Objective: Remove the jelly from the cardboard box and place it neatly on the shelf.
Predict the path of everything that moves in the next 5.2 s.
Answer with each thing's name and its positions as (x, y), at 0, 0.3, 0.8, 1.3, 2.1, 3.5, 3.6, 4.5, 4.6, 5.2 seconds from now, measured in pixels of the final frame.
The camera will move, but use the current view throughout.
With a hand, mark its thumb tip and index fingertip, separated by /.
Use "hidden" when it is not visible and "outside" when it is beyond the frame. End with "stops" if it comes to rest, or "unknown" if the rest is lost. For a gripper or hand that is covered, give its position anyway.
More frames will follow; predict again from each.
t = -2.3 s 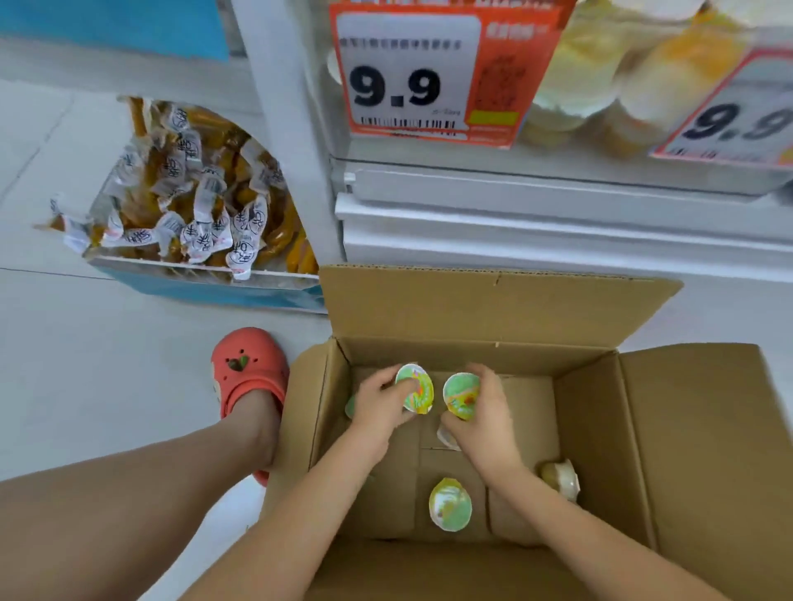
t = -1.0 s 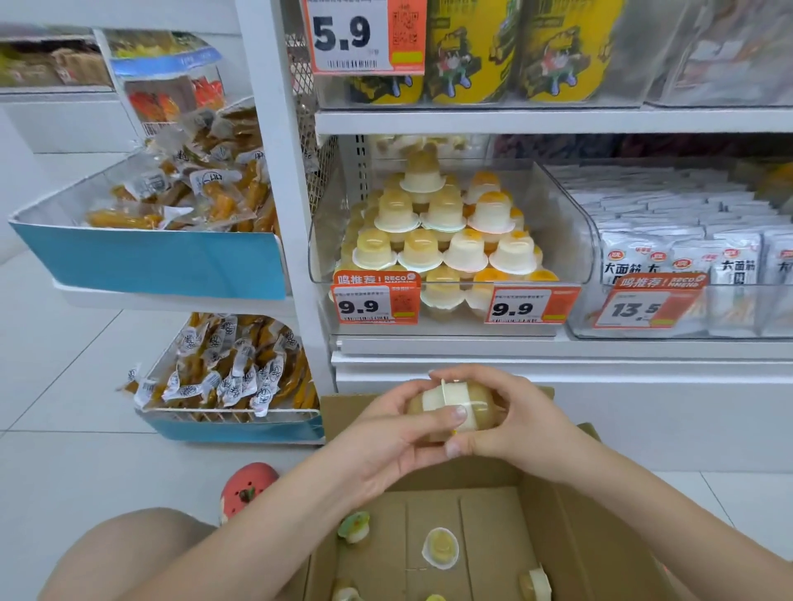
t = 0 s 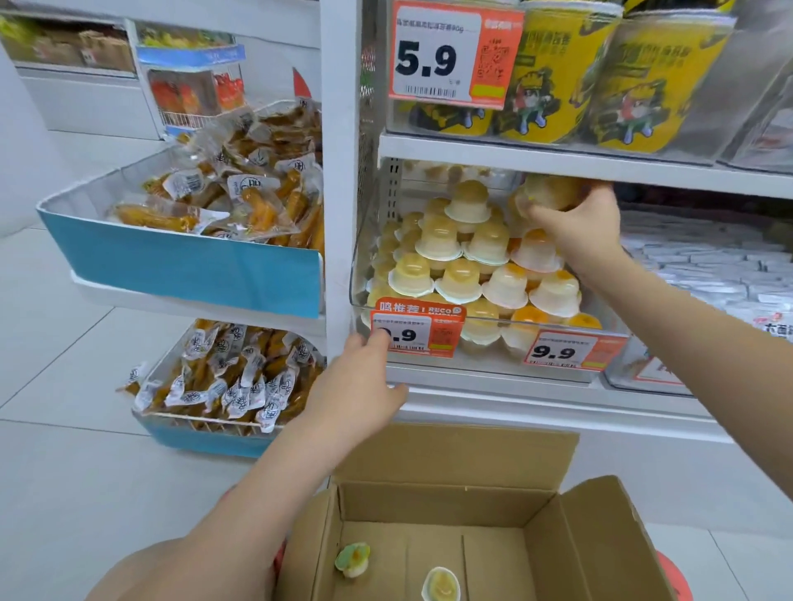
green-lidded jelly cup: (527, 201) (521, 220) (512, 235) hidden hidden hidden hidden hidden hidden hidden
green-lidded jelly cup: (554, 193) (537, 197) (517, 208) stops
green-lidded jelly cup: outside outside outside outside hidden (397, 271) (401, 263) (380, 292) stops
green-lidded jelly cup: outside outside outside outside outside (453, 270) (438, 278) (425, 295) stops
left hand: (406, 377)/(394, 335) (415, 387)/(408, 345) (417, 387)/(409, 347) (399, 472)/(391, 432) outside (396, 268)/(409, 245) (389, 259)/(405, 234) (344, 295)/(381, 280) (338, 314)/(373, 283) (397, 516)/(405, 494)
right hand: (519, 196)/(561, 176) (513, 208)/(556, 179) (503, 220)/(525, 184) (541, 406)/(557, 383) outside (449, 271)/(438, 249) (435, 276)/(429, 256) (428, 286)/(420, 276) (432, 288)/(428, 274) (470, 529)/(471, 512)

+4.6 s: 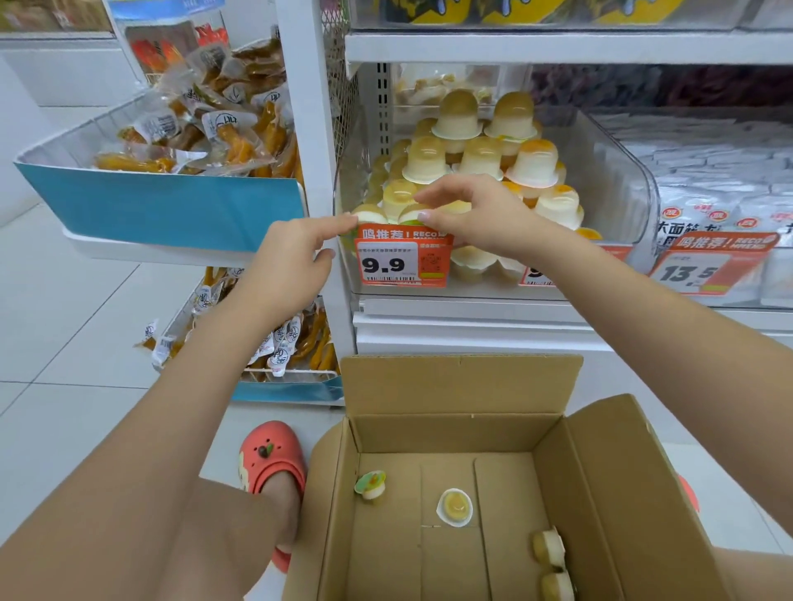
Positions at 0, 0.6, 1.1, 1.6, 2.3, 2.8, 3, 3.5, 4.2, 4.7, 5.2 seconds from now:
green-lidded jelly cup: (370, 485) (370, 485) (376, 481) (388, 508) (458, 311) (472, 215) (469, 234) stops
green-lidded jelly cup: (455, 507) (455, 507) (454, 503) (453, 499) (530, 330) (526, 212) (519, 232) (522, 236) (514, 234) stops
green-lidded jelly cup: (548, 546) (548, 546) (548, 546) (548, 546) (548, 546) (548, 546) (548, 546) (548, 546) (548, 546) (544, 537) (541, 527)
left hand: (322, 244)/(356, 210) (401, 439)/(409, 419) (385, 502)/(374, 477) (385, 514)/(378, 480) (475, 296)/(474, 283) (480, 224)/(491, 193) (486, 226)/(496, 201) (461, 223)/(464, 202) (509, 458)/(512, 428) (581, 600)/(552, 576) (553, 566)/(548, 559)
right hand: (418, 209)/(414, 197) (473, 447)/(474, 432) (455, 519)/(453, 486) (456, 489)/(447, 488) (516, 317)/(507, 309) (508, 215)/(509, 182) (513, 231)/(507, 204) (540, 240)/(539, 214) (560, 464)/(542, 458) (542, 556)/(524, 548) (534, 540)/(523, 520)

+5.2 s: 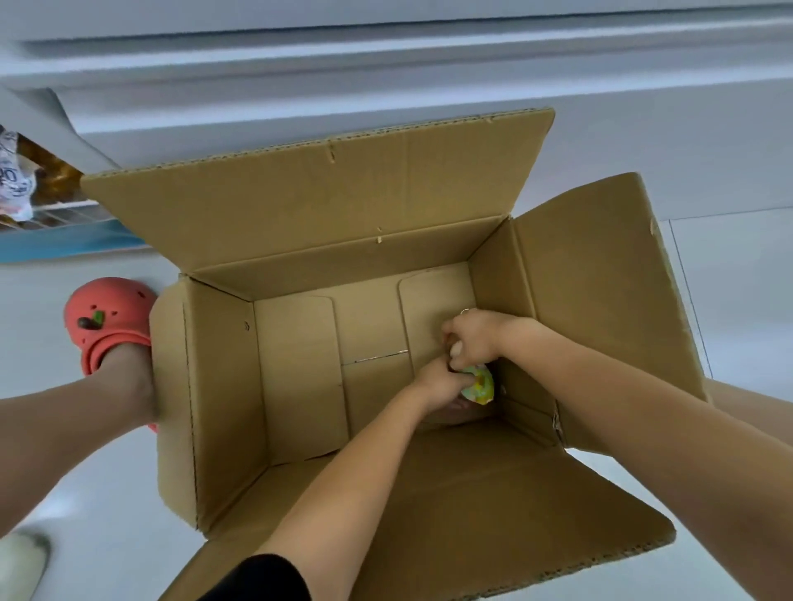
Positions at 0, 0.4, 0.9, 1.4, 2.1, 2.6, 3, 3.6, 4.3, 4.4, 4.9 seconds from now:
green-lidded jelly cup: (461, 348) (441, 321) hidden hidden outside hidden outside outside outside stops
green-lidded jelly cup: (477, 384) (387, 357) hidden hidden outside hidden outside outside outside outside outside
left hand: (471, 381)/(467, 372) (395, 355)/(402, 328) outside unknown
right hand: (451, 364)/(443, 342) (435, 296)/(417, 314) unknown

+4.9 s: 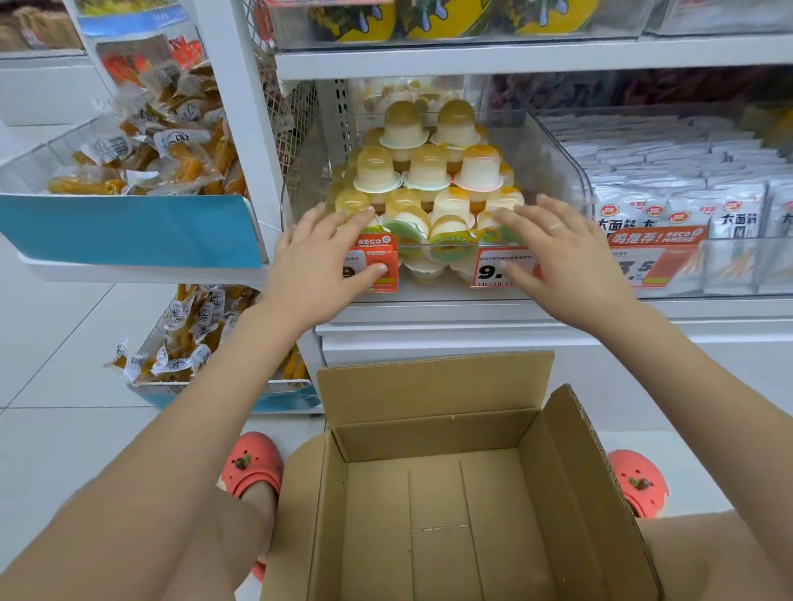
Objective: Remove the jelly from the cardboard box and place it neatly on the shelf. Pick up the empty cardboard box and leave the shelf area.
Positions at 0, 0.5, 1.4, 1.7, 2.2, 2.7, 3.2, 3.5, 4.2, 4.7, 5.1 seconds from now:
open cardboard box: (444, 496) (444, 496) (443, 514) (442, 514) (443, 519) (447, 504) (455, 503) (523, 524) outside outside outside
left hand: (385, 257)/(371, 203) (370, 272)/(349, 207) (341, 480)/(322, 440) (307, 538)/(290, 515) (305, 542)/(286, 509) (299, 517)/(304, 444) (313, 520)/(318, 432) (379, 518)/(385, 424) (781, 489)/outside outside outside
right hand: (501, 258)/(498, 208) (511, 275)/(513, 211) (586, 460)/(573, 405) (608, 478)/(598, 432) (599, 477)/(573, 448) (622, 547)/(598, 474) (672, 579)/(640, 499) outside outside unknown

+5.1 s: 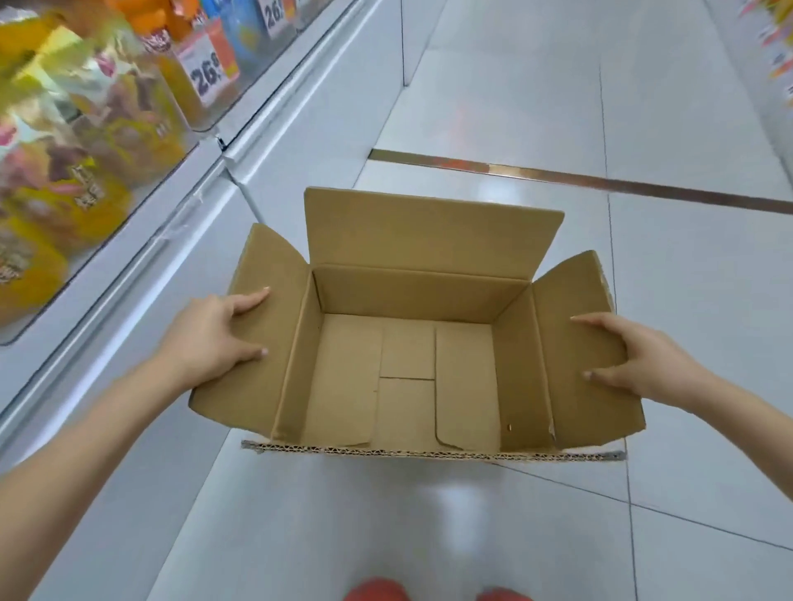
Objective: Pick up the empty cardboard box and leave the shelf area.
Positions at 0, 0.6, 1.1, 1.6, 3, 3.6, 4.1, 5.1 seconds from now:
open cardboard box: (410, 353) outside hidden outside outside outside outside outside
left hand: (268, 355)/(267, 286) outside unknown
right hand: (584, 374)/(573, 323) outside unknown

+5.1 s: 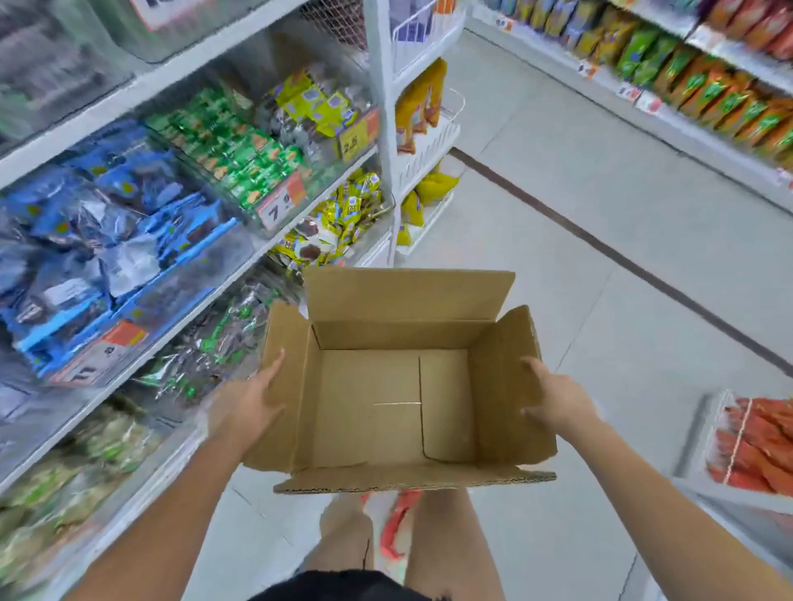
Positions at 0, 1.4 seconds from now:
open cardboard box: (398, 390) (348, 377)
left hand: (285, 405)/(279, 347) (309, 442)/(280, 422)
right hand: (521, 405)/(522, 354) (403, 333)/(387, 314)

